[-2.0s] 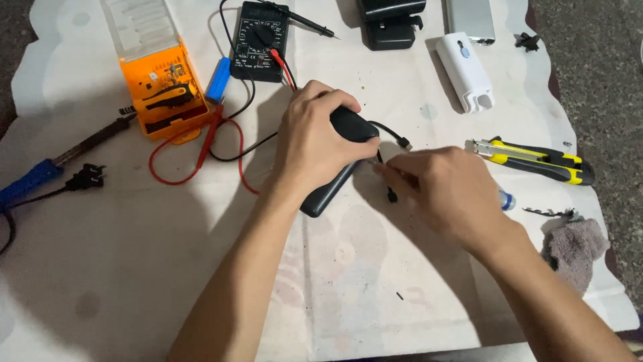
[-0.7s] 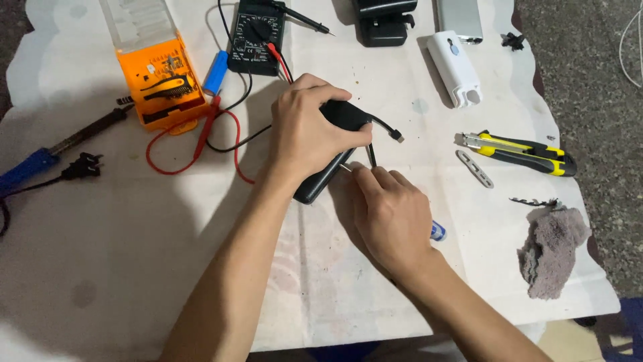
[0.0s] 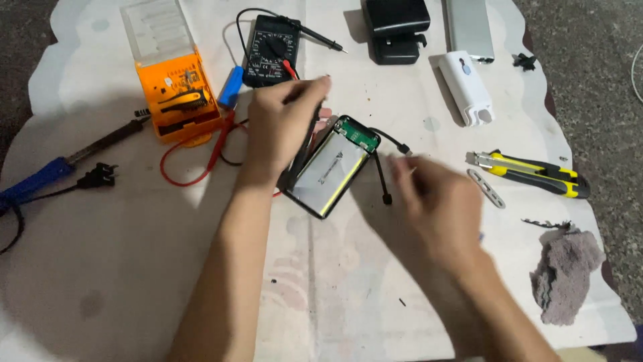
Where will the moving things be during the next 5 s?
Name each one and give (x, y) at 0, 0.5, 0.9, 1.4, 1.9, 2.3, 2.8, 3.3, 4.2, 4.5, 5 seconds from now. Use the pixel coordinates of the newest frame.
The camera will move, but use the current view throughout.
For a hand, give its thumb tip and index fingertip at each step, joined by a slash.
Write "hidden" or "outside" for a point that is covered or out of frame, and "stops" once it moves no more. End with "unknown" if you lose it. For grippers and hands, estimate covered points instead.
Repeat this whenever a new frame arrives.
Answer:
black power bank cover: (303, 146) (329, 116) (348, 122) (366, 131) (406, 178) (415, 186) (409, 185) stops
blue-handled screwdriver: (437, 179) (432, 134) (432, 133) (434, 142) (420, 190) (418, 207) (406, 213) (419, 195) (413, 202) (412, 204) (416, 201)
left hand: (337, 82)/(333, 92) (303, 52)/(355, 49) (322, 58)/(367, 55) (364, 76)/(395, 95) (413, 123)/(424, 156) (414, 131)/(434, 181) (410, 129)/(429, 172) (417, 133)/(437, 190) (412, 131)/(430, 178) (414, 132)/(427, 171) (411, 131)/(429, 180)
right hand: (396, 165)/(395, 168) (418, 116)/(422, 92) (346, 151)/(343, 152) (412, 145)/(428, 124) (456, 219)/(432, 196) (434, 235)/(427, 218) (429, 237)/(416, 231) (429, 233)/(432, 214) (418, 229)/(415, 220) (420, 231)/(416, 224) (419, 224)/(418, 215)

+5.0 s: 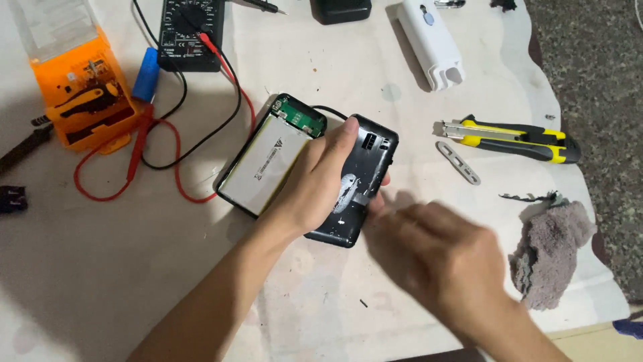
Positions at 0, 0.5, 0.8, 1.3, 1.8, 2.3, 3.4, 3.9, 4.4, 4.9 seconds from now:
black power bank cover: (356, 181) (357, 187) (357, 188) (354, 185) (356, 186) (332, 156) (361, 182) (356, 175) (352, 174) (360, 183)
blue-handled screwdriver: (365, 201) (365, 216) (378, 195) (363, 212) (347, 229) (413, 184) (459, 217) stops
gray cleaning cloth: (551, 251) (551, 251) (551, 251) (551, 251) (551, 251) (551, 251) (431, 272) (354, 213) hidden hidden
left hand: (350, 116)/(382, 172) (358, 123)/(385, 180) (358, 126)/(382, 181) (356, 123)/(374, 169) (357, 124)/(379, 169) (321, 93)/(369, 127) (346, 124)/(395, 159) (331, 118)/(378, 160) (333, 118)/(369, 144) (347, 127)/(376, 156)
right hand: (371, 228)/(370, 217) (377, 251)/(374, 231) (409, 227)/(388, 202) (366, 240)/(360, 232) (366, 266)/(354, 242) (437, 193)/(423, 182) (410, 232)/(404, 220) (346, 221)/(342, 218) (349, 223)/(344, 217) (352, 235)/(349, 227)

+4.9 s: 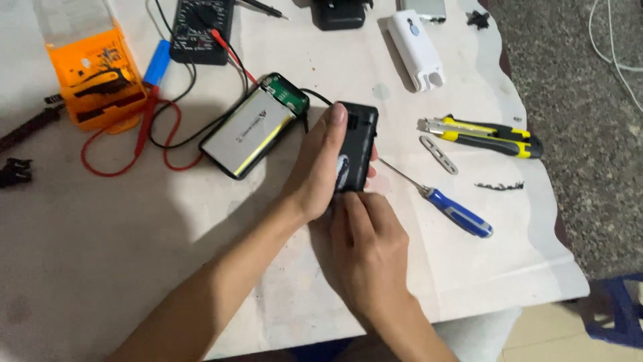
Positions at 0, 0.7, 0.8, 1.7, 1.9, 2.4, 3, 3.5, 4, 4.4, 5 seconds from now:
black power bank cover: (351, 156) (351, 155) (350, 158) (345, 148) (341, 142) (327, 118) stops
blue-handled screwdriver: (437, 198) (437, 198) (437, 198) (473, 169) (461, 126) (405, 99) (413, 95) (400, 107) (399, 107) (395, 107) (417, 92)
left hand: (340, 103)/(364, 135) (334, 108)/(342, 135) (333, 102)/(366, 143) (331, 97)/(367, 107) (333, 94)/(357, 84) (304, 61)/(350, 75) (301, 59)/(363, 100) (300, 59)/(357, 111) (305, 60)/(355, 102) (301, 58)/(350, 109) (305, 61)/(353, 109)
right hand: (342, 206)/(339, 199) (358, 173)/(357, 176) (330, 211)/(340, 230) (487, 183)/(480, 159) (485, 160)/(500, 120) (406, 45)/(388, 76) (399, 109)/(399, 101) (390, 125)/(389, 118) (390, 132)/(395, 125) (390, 128)/(382, 118) (408, 103)/(407, 104)

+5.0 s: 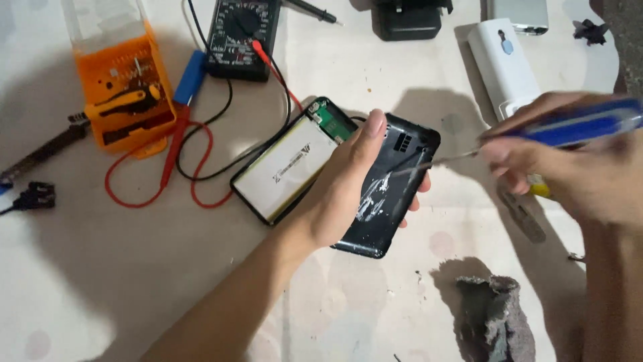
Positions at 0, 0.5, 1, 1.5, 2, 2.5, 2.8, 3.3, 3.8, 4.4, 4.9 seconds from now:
blue-handled screwdriver: (510, 139) (514, 140) (513, 151) (518, 154) (514, 159) (516, 155) (475, 189) (480, 185) (478, 181) (495, 167) (490, 151)
left hand: (377, 114)/(428, 168) (382, 114)/(426, 164) (379, 113)/(430, 165) (375, 118)/(433, 159) (376, 119)/(435, 161) (370, 116)/(425, 164) (365, 123)/(376, 103) (373, 128)/(382, 100) (365, 130)/(379, 102) (368, 119)/(435, 162) (377, 110)/(413, 154)
right hand: (498, 154)/(491, 149) (492, 148)/(495, 143) (487, 166)/(488, 150) (492, 176)/(487, 150) (486, 183)/(488, 161) (498, 180)/(497, 159) (453, 218)/(449, 195) (452, 206)/(457, 188) (468, 208)/(458, 184) (488, 191)/(481, 167) (474, 175)/(483, 167)

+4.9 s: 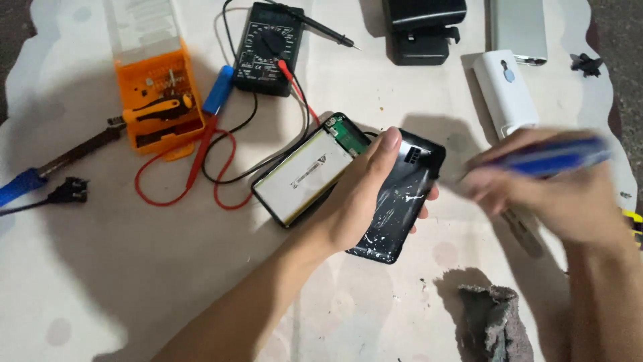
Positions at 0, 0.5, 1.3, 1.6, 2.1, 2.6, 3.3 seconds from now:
black power bank cover: (398, 196) (401, 199) (399, 194) (406, 195) (398, 217) (398, 247) (396, 255)
blue-handled screwdriver: (493, 168) (520, 160) (470, 151) (453, 148) stops
gray cleaning cloth: (495, 325) (495, 325) (495, 325) (495, 325) (529, 309) (413, 298) (453, 315)
left hand: (395, 129)/(424, 168) (395, 130)/(431, 173) (376, 125)/(438, 160) (383, 138)/(431, 139) (375, 150)/(429, 139) (378, 172)/(448, 136) (377, 174)/(451, 134)
right hand: (478, 191)/(486, 184) (496, 172)/(496, 162) outside/(630, 126) (515, 193)/(470, 156) (509, 298)/(534, 276) (412, 301)/(390, 288) (434, 296)/(420, 284)

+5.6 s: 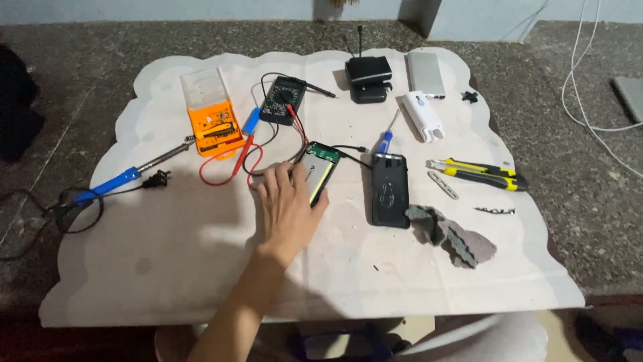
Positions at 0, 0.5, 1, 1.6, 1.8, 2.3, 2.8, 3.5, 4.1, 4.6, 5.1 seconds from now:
power bank body with silver battery and green circuit board: (314, 177) (322, 198) (320, 200) (325, 199) (326, 196) (330, 196) (329, 196) (330, 201) (337, 198) stops
blue-handled screwdriver: (387, 138) (387, 138) (387, 138) (387, 138) (387, 138) (387, 138) (387, 138) (381, 150) (402, 196) (390, 199) (382, 205)
left hand: (324, 192)/(302, 168) (342, 220)/(308, 184) (341, 220)/(296, 177) (344, 215)/(301, 188) (346, 214)/(305, 183) (347, 213)/(308, 180) (345, 211)/(309, 181) (346, 217)/(307, 185) (347, 218)/(309, 187) stops

